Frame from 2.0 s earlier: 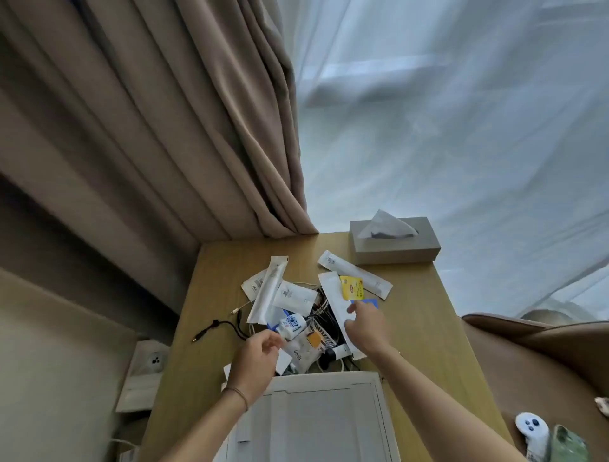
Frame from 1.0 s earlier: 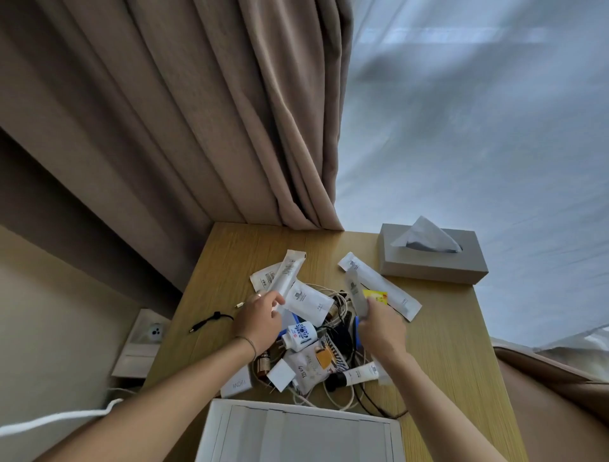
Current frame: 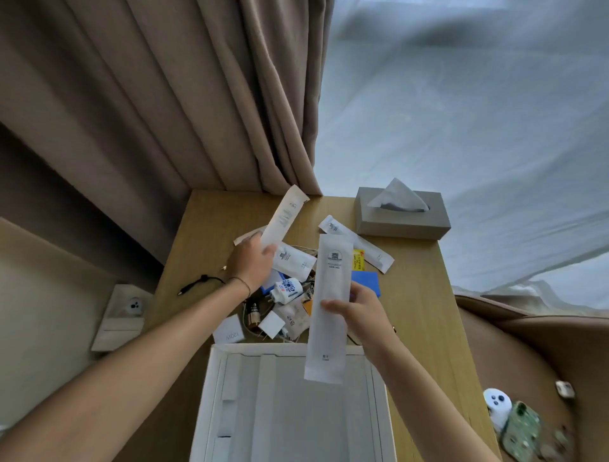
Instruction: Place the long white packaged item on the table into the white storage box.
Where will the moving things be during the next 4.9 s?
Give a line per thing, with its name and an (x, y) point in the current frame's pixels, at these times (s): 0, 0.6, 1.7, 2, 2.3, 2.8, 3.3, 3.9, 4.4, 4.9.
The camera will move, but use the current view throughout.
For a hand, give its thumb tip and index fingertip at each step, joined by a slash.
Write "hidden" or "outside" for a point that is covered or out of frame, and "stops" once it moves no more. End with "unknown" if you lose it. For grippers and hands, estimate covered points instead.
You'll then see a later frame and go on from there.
long white packet: (329, 308) (320, 369) (295, 400) (290, 408) (284, 416) stops
long white packet with printed text: (278, 227) (237, 300) (253, 390) (297, 418) (311, 407) (314, 405) (309, 407) stops
long white packet: (358, 243) (358, 243) (358, 243) (358, 243) (358, 243) (358, 243) (358, 243) (358, 243) (356, 240) (351, 212)
left hand: (273, 244)/(267, 241) (237, 322)/(233, 305) (248, 406)/(254, 385) (302, 426)/(296, 411) (313, 415)/(306, 405) (306, 414)/(301, 409) (313, 375)/(317, 368) (298, 275)/(307, 273) (278, 273)/(285, 272) (282, 264)/(294, 256)
right hand: (321, 300)/(324, 286) (306, 384)/(310, 365) (283, 413)/(305, 423) (336, 395)/(332, 408) (337, 399)/(332, 408) (337, 397)/(330, 408) (351, 340)/(346, 347) (366, 248)/(357, 247) (354, 246)/(359, 239) (345, 223)/(354, 233)

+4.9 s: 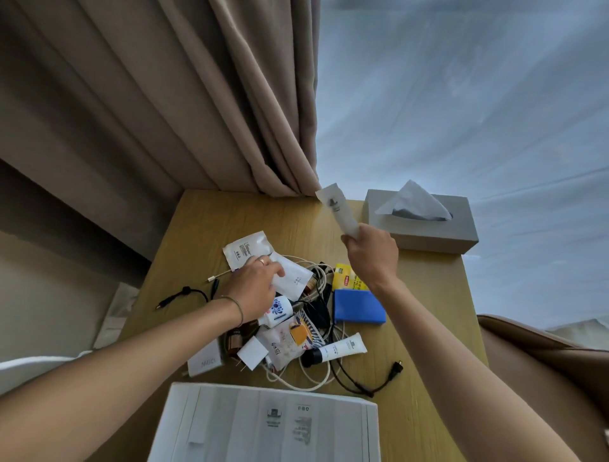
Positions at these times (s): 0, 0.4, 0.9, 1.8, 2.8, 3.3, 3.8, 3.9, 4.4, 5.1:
long white packet: (349, 224) (348, 246) (342, 288) outside outside outside outside stops
small white sachet: (290, 276) (298, 277) (287, 261) (248, 364) (247, 422) (254, 428) (255, 431) (253, 432) (270, 417) (292, 421)
left hand: (268, 281)/(283, 272) (290, 286)/(301, 258) (288, 266)/(280, 267) (227, 401)/(224, 392) (228, 456)/(228, 427) outside/(238, 407) outside/(243, 434) outside/(240, 435) (251, 454)/(252, 422) (276, 440)/(277, 418)
right hand: (345, 235)/(355, 248) (338, 241)/(340, 258) (332, 277)/(333, 270) outside/(301, 455) outside outside outside/(284, 447) outside/(260, 457) outside outside

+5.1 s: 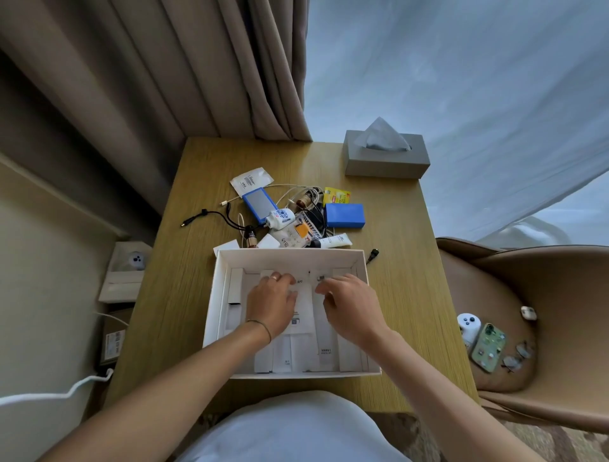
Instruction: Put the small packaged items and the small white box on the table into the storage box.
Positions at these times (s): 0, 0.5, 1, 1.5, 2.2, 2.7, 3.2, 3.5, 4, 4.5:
small white sachet: (298, 310) (298, 323) stops
sachet with orange cup picture: (297, 232) (297, 232) (291, 235) (294, 233) (312, 240) (289, 298) (287, 294) (281, 285) stops
small white charger: (268, 242) (268, 242) (268, 242) (268, 242) (272, 243) (252, 229) (248, 274) (252, 289) (253, 282) (251, 279)
left hand: (295, 289)/(294, 279) (279, 251)/(286, 242) (251, 234)/(257, 230) (260, 237)/(265, 233) (282, 249)/(268, 241) (250, 219)/(249, 225) (252, 257)/(251, 257) (257, 273)/(258, 272) (191, 254)/(200, 255) (189, 269)/(197, 270)
right hand: (331, 291)/(315, 289) (322, 223)/(306, 219) (303, 230)/(306, 216) (302, 230)/(302, 225) (306, 252)/(305, 239) (288, 297)/(295, 288) (290, 279)/(293, 273) (246, 295)/(251, 306) (247, 289)/(256, 304) (245, 282)/(255, 286)

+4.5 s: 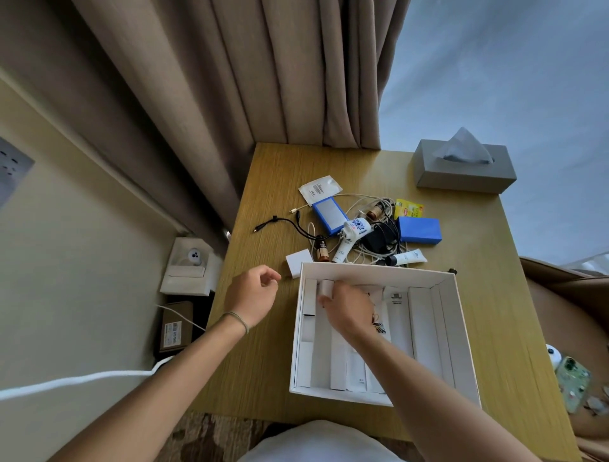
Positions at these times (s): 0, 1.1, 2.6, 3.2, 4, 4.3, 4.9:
white box-shaped charger: (300, 261) (296, 257) (335, 291) (327, 312) (326, 317) stops
small white plug-in bottle: (357, 229) (357, 229) (378, 226) (388, 273) (369, 343) (335, 361) (320, 362)
left hand: (273, 278)/(281, 279) (303, 269)/(292, 252) (345, 296)/(332, 290) (337, 329)/(325, 310) (340, 303)/(328, 287) (340, 293)/(338, 289) (334, 292)/(335, 287)
right hand: (322, 294)/(330, 298) (377, 231)/(372, 238) (366, 236)/(367, 229) (377, 285)/(377, 272) (361, 346)/(369, 343) (330, 353)/(343, 363) (304, 360)/(326, 351)

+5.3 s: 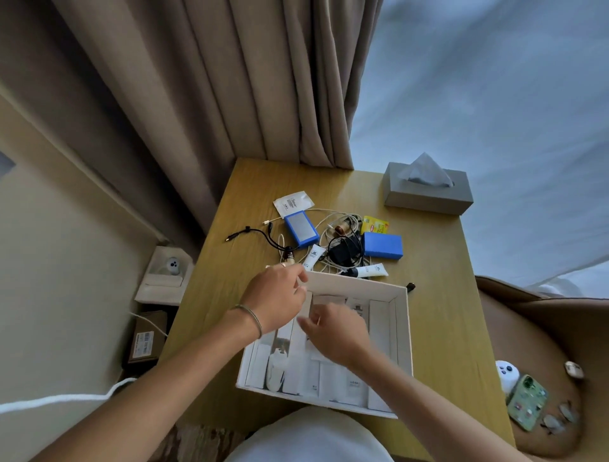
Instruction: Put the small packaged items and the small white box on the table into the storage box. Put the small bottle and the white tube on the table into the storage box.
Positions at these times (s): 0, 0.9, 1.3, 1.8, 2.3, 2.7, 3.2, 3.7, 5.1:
white tube with black cap: hidden (356, 274) (356, 265) (357, 247) (365, 241) (351, 288) (356, 322) stops
white tube with black cap: (313, 257) (313, 257) (313, 257) (310, 261) (309, 257) (306, 228) (310, 271) (321, 324) (360, 371)
left hand: (302, 281)/(307, 278) (311, 246)/(314, 246) (310, 247)/(312, 250) (312, 256)/(309, 249) (316, 258)/(311, 240) (313, 230)/(308, 206) (317, 263)/(320, 244) (333, 322)/(337, 291) (363, 276)/(368, 273)
right hand: (298, 314)/(314, 334) (372, 270)/(360, 263) (363, 264)/(360, 259) (358, 242)/(362, 239) (363, 238)/(369, 236) (346, 287)/(348, 288) (348, 334)/(355, 327) (358, 313)/(360, 321) (386, 263)/(376, 264)

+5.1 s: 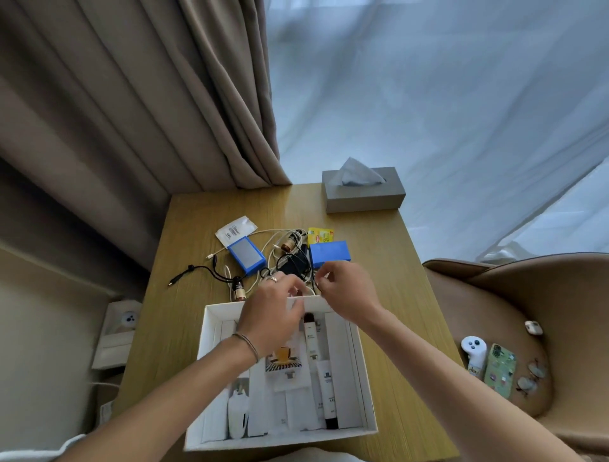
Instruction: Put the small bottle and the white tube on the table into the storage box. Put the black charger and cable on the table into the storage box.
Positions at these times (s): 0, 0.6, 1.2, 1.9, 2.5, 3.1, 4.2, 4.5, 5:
black charger with cable: (294, 265) (292, 268) (287, 265) (266, 242) (163, 253) (180, 302) (309, 405) (308, 408) (291, 403)
left hand: (301, 296)/(305, 291) (261, 272)/(266, 270) (256, 272)/(261, 265) (284, 250)/(276, 231) (175, 244)/(182, 232) (189, 271)/(207, 271) (315, 419)/(323, 391) (316, 405)/(323, 382) (291, 308)/(300, 301)
right hand: (324, 276)/(316, 279) (299, 266)/(305, 259) (284, 274)/(297, 259) (291, 250)/(278, 231) (255, 245)/(245, 234) (238, 305)/(234, 328) (329, 340)/(315, 344) (329, 333)/(313, 338) (327, 271)/(312, 272)

